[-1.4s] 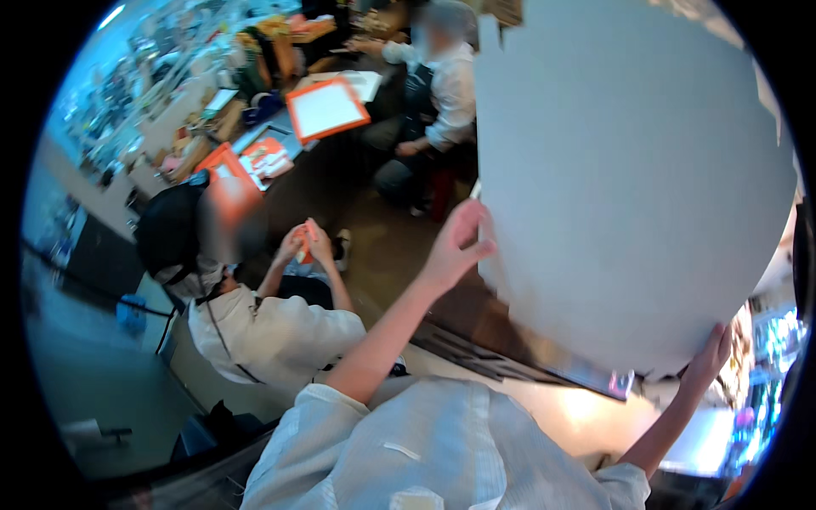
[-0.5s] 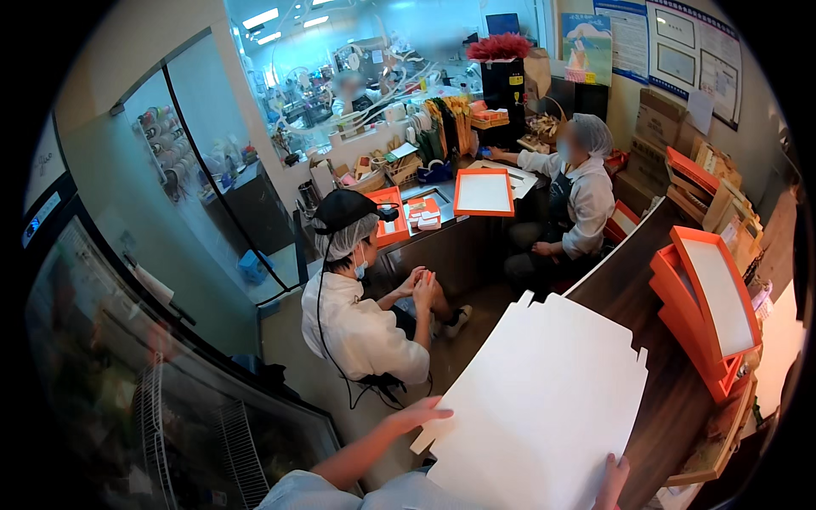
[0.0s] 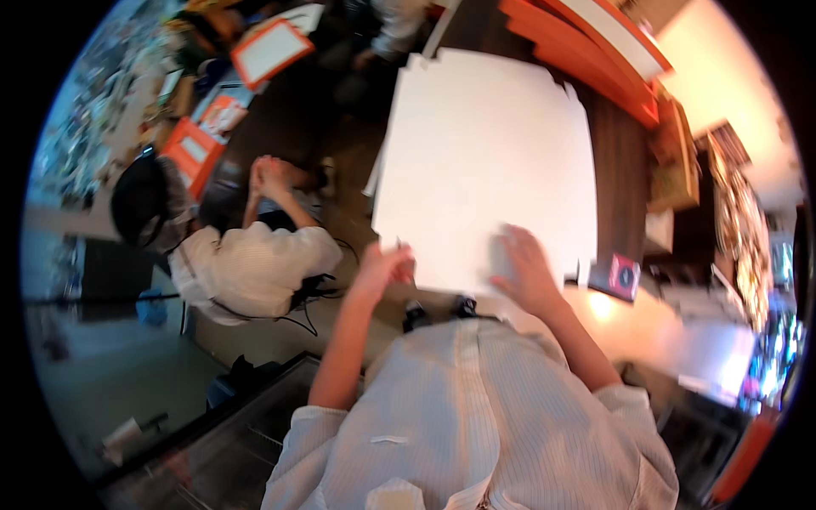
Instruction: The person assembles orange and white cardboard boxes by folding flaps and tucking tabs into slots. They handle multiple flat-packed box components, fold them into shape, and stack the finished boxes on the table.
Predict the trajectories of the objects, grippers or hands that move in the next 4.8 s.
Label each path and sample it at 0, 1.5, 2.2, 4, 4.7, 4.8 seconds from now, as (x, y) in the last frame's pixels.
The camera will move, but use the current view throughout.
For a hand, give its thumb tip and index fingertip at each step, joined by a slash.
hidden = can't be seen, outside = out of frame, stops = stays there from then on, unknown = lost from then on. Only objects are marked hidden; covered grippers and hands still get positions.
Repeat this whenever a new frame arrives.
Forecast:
white and orange cardboard box blank: (487, 172) (485, 139) (490, 146) (491, 141) (497, 135) (496, 132)
left hand: (408, 245)/(408, 248) (448, 179)/(435, 146) (474, 211)/(470, 203) (445, 184)/(473, 162) (422, 126)/(436, 122) (408, 124)/(420, 125)
right hand: (497, 278)/(509, 236) (518, 191)/(553, 171) (496, 219)/(498, 213) (516, 210)/(536, 181) (549, 182)/(558, 172) (571, 190)/(575, 180)

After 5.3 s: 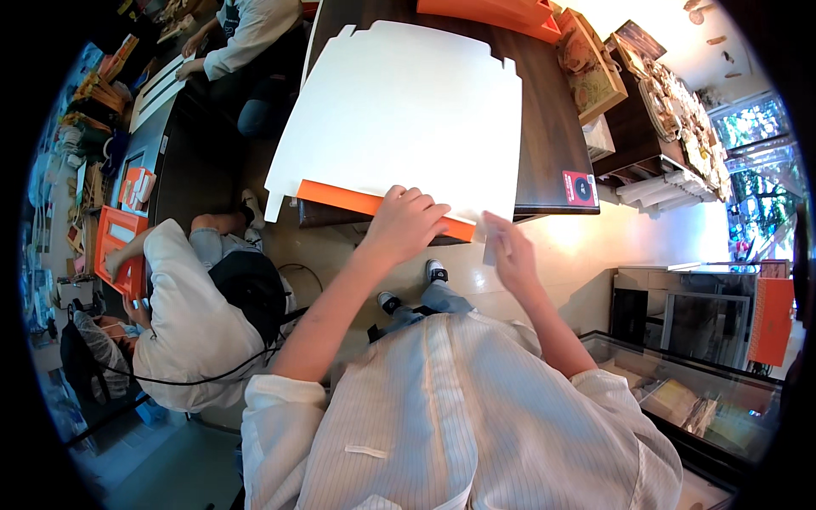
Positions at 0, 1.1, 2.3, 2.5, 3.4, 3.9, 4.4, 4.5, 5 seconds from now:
left hand: (442, 225)/(441, 209) (411, 215)/(411, 212) (391, 182)/(384, 170) (379, 162)/(367, 145) (401, 179)/(396, 174) (402, 218)/(397, 196) (396, 217)/(393, 201) (384, 218)/(383, 200) (367, 213)/(363, 198)
right hand: (500, 234)/(492, 210) (432, 214)/(435, 208) (439, 177)/(441, 160) (423, 164)/(432, 132) (459, 177)/(461, 166) (457, 192)/(460, 191) (456, 213)/(458, 200) (460, 214)/(462, 197) (479, 206)/(485, 185)

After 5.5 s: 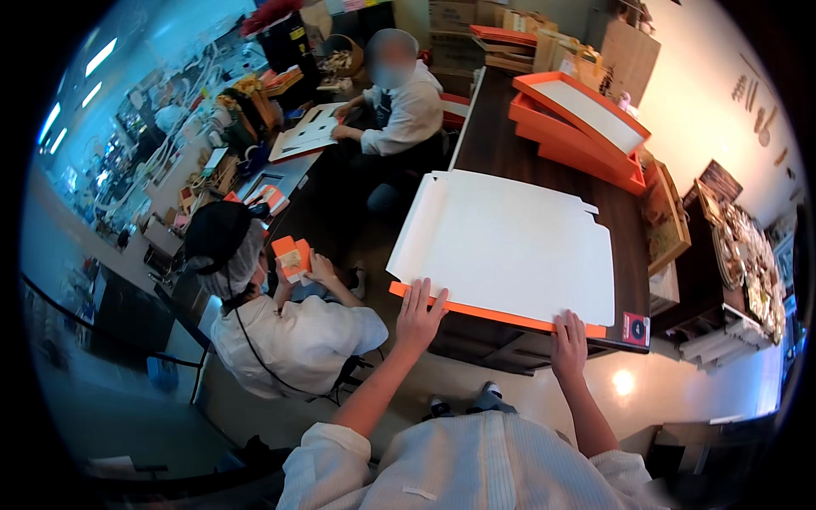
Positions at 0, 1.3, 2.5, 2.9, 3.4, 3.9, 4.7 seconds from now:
white and orange cardboard box blank: (507, 250) (505, 250) (505, 239) (501, 234) (502, 232) (503, 230) (519, 230)
left hand: (446, 310)/(445, 290) (436, 309)/(437, 288) (446, 283)/(450, 282) (450, 289)/(446, 281) (417, 285)/(398, 275) (430, 286)/(421, 280) (454, 303)/(446, 291)
right hand: (556, 333)/(559, 317) (563, 336)/(574, 317) (558, 293)/(557, 295) (555, 294)/(558, 290) (554, 305)/(561, 293) (550, 307)/(558, 294) (525, 297)/(526, 286)

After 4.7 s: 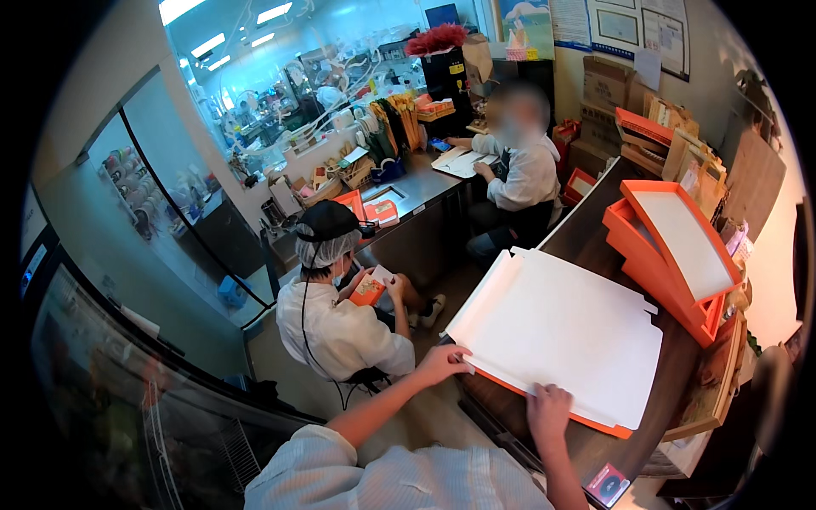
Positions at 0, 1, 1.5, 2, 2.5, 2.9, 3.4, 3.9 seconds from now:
white and orange cardboard box blank: (558, 334) (557, 332) (559, 331) (558, 332) (558, 313) (549, 310) (539, 315) (537, 317)
left hand: (468, 369)/(469, 356) (471, 363)/(464, 360) (476, 361)/(466, 359) (470, 362)/(461, 359) (480, 341)/(479, 337) (461, 345)/(475, 341) (438, 334)/(455, 326) (456, 326)/(458, 321)
right hand: (529, 397)/(536, 388) (616, 431)/(617, 424) (607, 447)/(616, 430) (596, 430)/(607, 431) (590, 413)/(593, 398) (600, 424)/(596, 412) (573, 442)/(581, 417) (561, 444)/(575, 421)

